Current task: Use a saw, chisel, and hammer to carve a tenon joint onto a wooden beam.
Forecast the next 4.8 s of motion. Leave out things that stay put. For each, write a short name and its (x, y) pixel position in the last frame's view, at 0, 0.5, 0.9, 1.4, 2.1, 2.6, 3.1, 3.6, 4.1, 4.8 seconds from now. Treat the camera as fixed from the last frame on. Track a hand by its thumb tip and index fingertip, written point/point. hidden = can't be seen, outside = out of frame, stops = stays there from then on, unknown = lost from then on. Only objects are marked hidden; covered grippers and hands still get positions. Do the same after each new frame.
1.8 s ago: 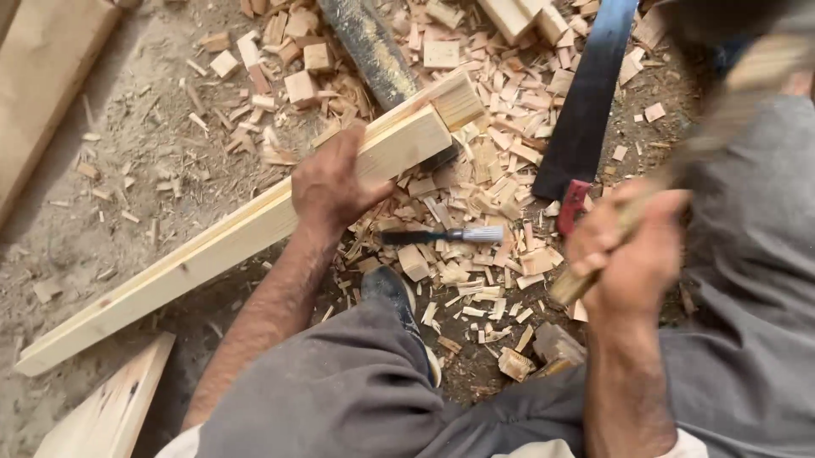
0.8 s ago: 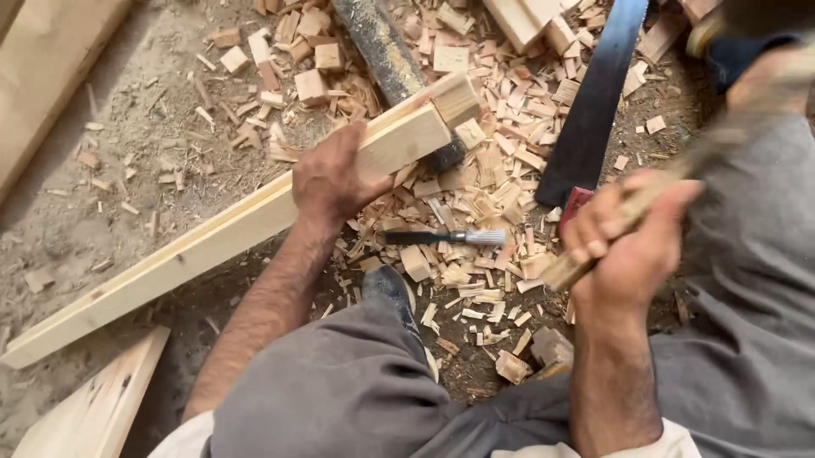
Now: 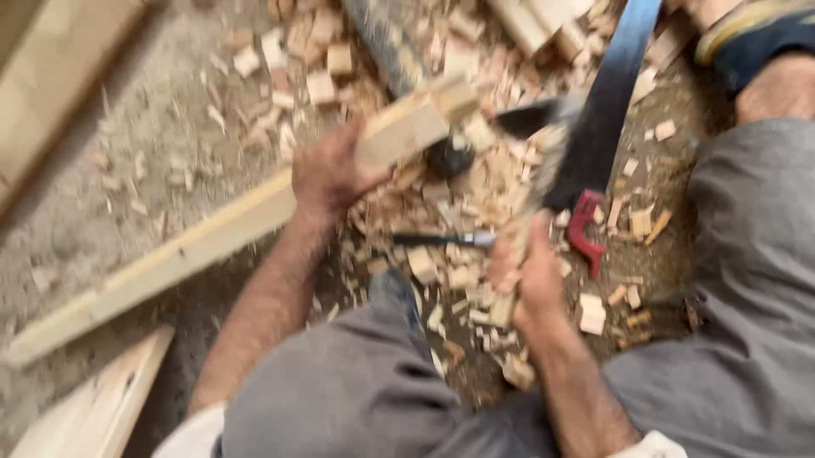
long pale wooden beam with tenon: (248, 218) (232, 218) (236, 236) (237, 223) (233, 223) (235, 216) stops
wooden-handled adze hammer: (537, 197) (535, 178) (516, 193) (492, 163) (622, 104) (622, 124) (614, 147) (510, 131) (439, 153) (577, 117)
left hand: (394, 168)/(361, 113) (387, 164)/(359, 114) (400, 180)/(366, 135) (369, 162)/(328, 124) (367, 161)/(324, 122) (364, 160)/(323, 122) (365, 161)/(323, 124) (359, 161)/(319, 125) (357, 159)/(316, 124) (355, 157)/(312, 123)
right hand: (548, 206)/(513, 221) (546, 200)/(510, 216) (526, 212)/(498, 231) (520, 199)/(497, 221) (662, 140)/(598, 153) (660, 151)/(599, 155) (565, 182)/(527, 200) (506, 186)/(483, 209) (487, 189)/(464, 215) (610, 154)/(559, 172)

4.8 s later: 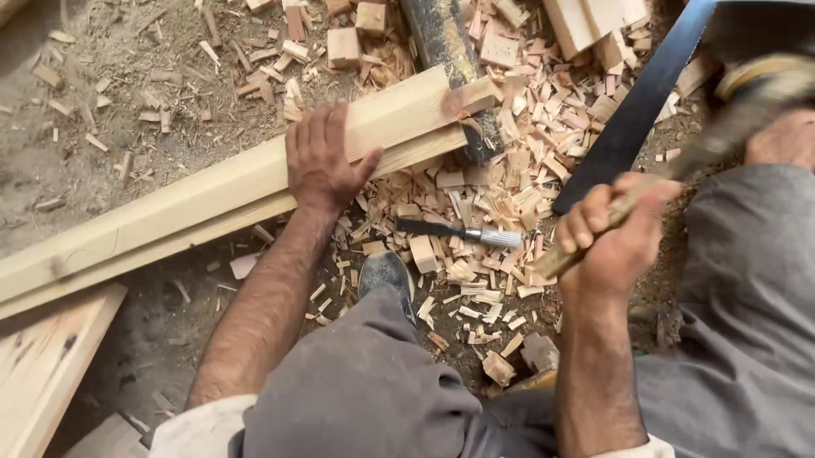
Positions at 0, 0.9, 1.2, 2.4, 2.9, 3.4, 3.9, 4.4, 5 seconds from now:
long pale wooden beam with tenon: (242, 190) (244, 183) (242, 171) (233, 183) (219, 179) (237, 164) (224, 161) (201, 138) (202, 128)
wooden-handled adze hammer: (681, 165) (603, 139) (582, 141) (551, 342) (556, 338) (547, 314) stops
hand saw with red handle: (621, 137) (621, 137) (621, 137) (621, 137) (621, 137) (672, 111) (663, 110) (526, 98) (457, 68)
left hand: (380, 145)/(337, 100) (379, 140)/(336, 93) (380, 141)/(338, 91) (368, 133)/(326, 81) (380, 75)/(356, 109) (431, 67)/(377, 56) (435, 71)/outside outside outside
right hand: (665, 194)/(605, 202) (552, 175)/(517, 195) (563, 182)/(526, 198) (539, 346)/(557, 345) (540, 336)/(553, 340) (587, 213)/(622, 207) (582, 226)/(599, 224) (563, 222)/(549, 255) (516, 180)/(508, 215)

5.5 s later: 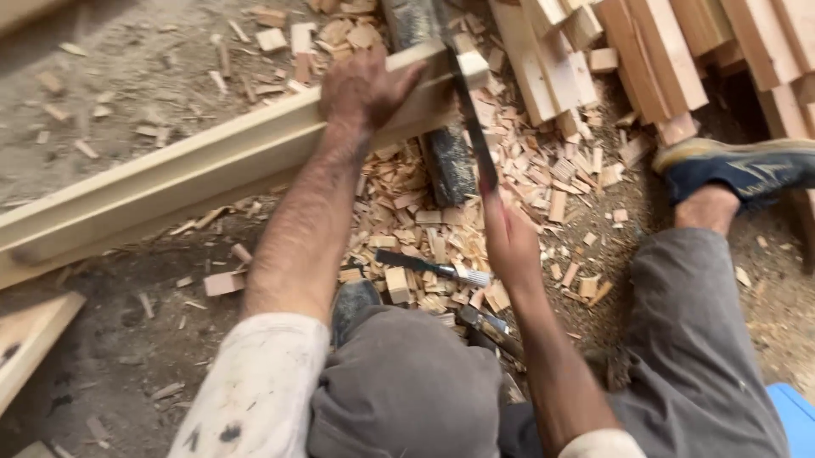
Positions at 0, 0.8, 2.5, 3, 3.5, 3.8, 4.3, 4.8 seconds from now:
long pale wooden beam with tenon: (227, 158) (235, 216) (217, 225) (251, 217) (251, 210) (277, 214) (294, 204) (291, 205)
wooden-handled adze hammer: (504, 342) (504, 342) (504, 342) (504, 342) (519, 387) (591, 296) (687, 212) (707, 222)
hand saw with red handle: (474, 125) (556, 222) hidden (622, 259) (630, 234) stops
left hand: (424, 64)/(379, 59) (445, 167)/(431, 125) (440, 188)/(429, 143) (441, 157)/(422, 133) (444, 162)/(423, 138) (447, 186)/(427, 153) (444, 188)/(424, 153) (439, 189)/(418, 159)
right hand: (500, 215)/(496, 249) (586, 345)/(576, 368) unknown

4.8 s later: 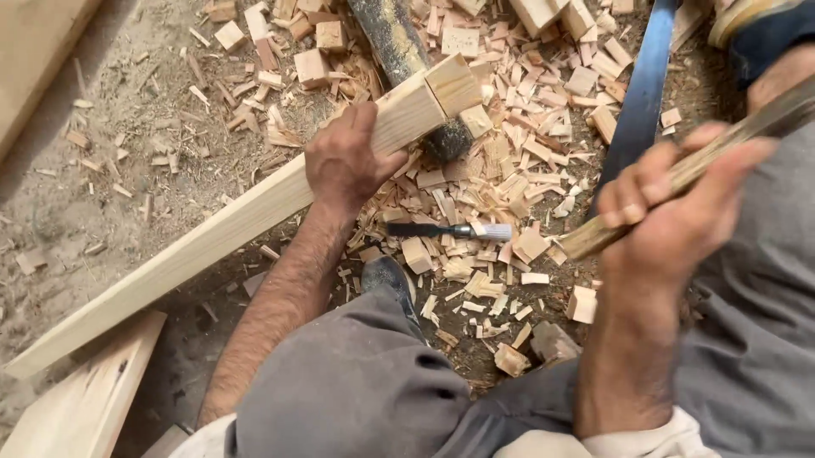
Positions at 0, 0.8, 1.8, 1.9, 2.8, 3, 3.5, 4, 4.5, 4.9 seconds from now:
wooden-handled adze hammer: (700, 163) (576, 146) (612, 147) (655, 147) (575, 171) (578, 166) (606, 160) (649, 148) (666, 133) (626, 126)
left hand: (407, 148)/(372, 122) (397, 145)/(365, 113) (393, 150)/(362, 115) (393, 148)/(361, 116) (417, 136)/(393, 108) (420, 131)/(394, 110) (422, 139)/(386, 115) (415, 144)/(381, 105) (410, 138)/(377, 109) (408, 141)/(373, 103)
right hand: (697, 164)/(631, 170) (577, 176)/(536, 187) (597, 169)/(554, 176) (590, 174)/(546, 186) (569, 201)/(536, 215) (589, 189)/(553, 204) (596, 186)/(555, 200) (633, 174)/(587, 189) (682, 148)/(615, 153) (618, 153)/(572, 161)

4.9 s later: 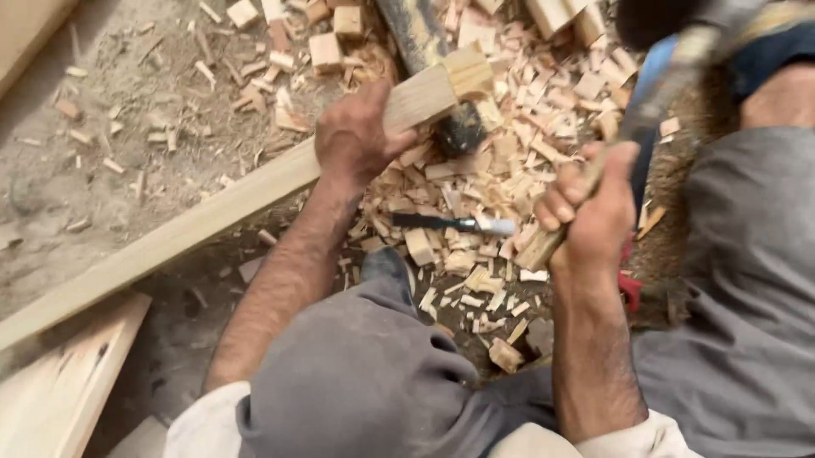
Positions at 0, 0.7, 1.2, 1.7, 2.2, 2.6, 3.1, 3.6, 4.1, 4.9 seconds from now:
long pale wooden beam with tenon: (242, 200) (249, 225) (243, 221) (245, 215) (250, 216) (248, 213) (250, 189) (253, 176) (254, 170) (236, 184)
wooden-handled adze hammer: (633, 130) (563, 183) (542, 165) (522, 180) (550, 164) (506, 180) (604, 160) (579, 108) (631, 120) (507, 131)
left hand: (419, 131)/(388, 91) (430, 178)/(402, 121) (426, 183)/(377, 111) (424, 179)/(375, 105) (422, 176)/(375, 105) (417, 177)/(368, 108) (397, 165)/(375, 95) (394, 153)/(379, 78) (393, 157)/(377, 78) (387, 166)/(379, 86)
right hand: (626, 154)/(582, 159) (574, 205)/(537, 218) (560, 186)/(530, 205) (542, 188)/(512, 213) (561, 180)/(524, 193) (519, 195)/(488, 212) (603, 184)/(564, 199) (578, 138)/(545, 156) (633, 137)/(583, 145) (513, 148)/(494, 168)

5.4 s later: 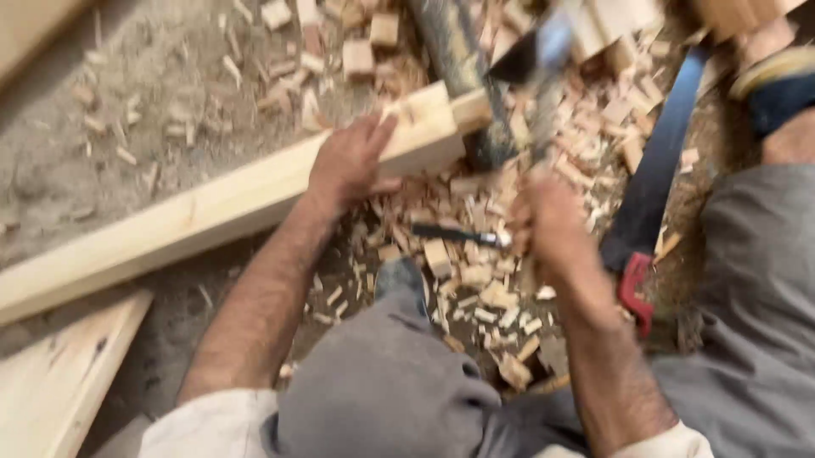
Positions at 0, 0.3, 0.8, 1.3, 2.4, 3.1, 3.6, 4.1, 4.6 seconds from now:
long pale wooden beam with tenon: (236, 202) (243, 198) (241, 201) (239, 197) (247, 198) (247, 196) (245, 195) (244, 199) (247, 220)
wooden-handled adze hammer: (540, 140) (538, 146) (523, 153) (499, 169) (554, 167) (569, 162) (497, 184) (523, 191) (580, 261)
left hand: (399, 187)/(393, 113) (399, 193)/(392, 116) (398, 191)/(393, 116) (397, 189)/(389, 117) (396, 187)/(395, 118) (393, 185)/(393, 119) (388, 187)/(389, 119) (388, 190)/(387, 122) (412, 219)/(400, 149)
right hand: (540, 167)/(524, 187) (543, 172)/(527, 195) (537, 182)/(518, 200) (503, 186)/(482, 197) (539, 199)/(516, 210) (551, 190)/(524, 202) (508, 193)/(490, 200) (507, 195)/(488, 203) (584, 283)/(551, 287)

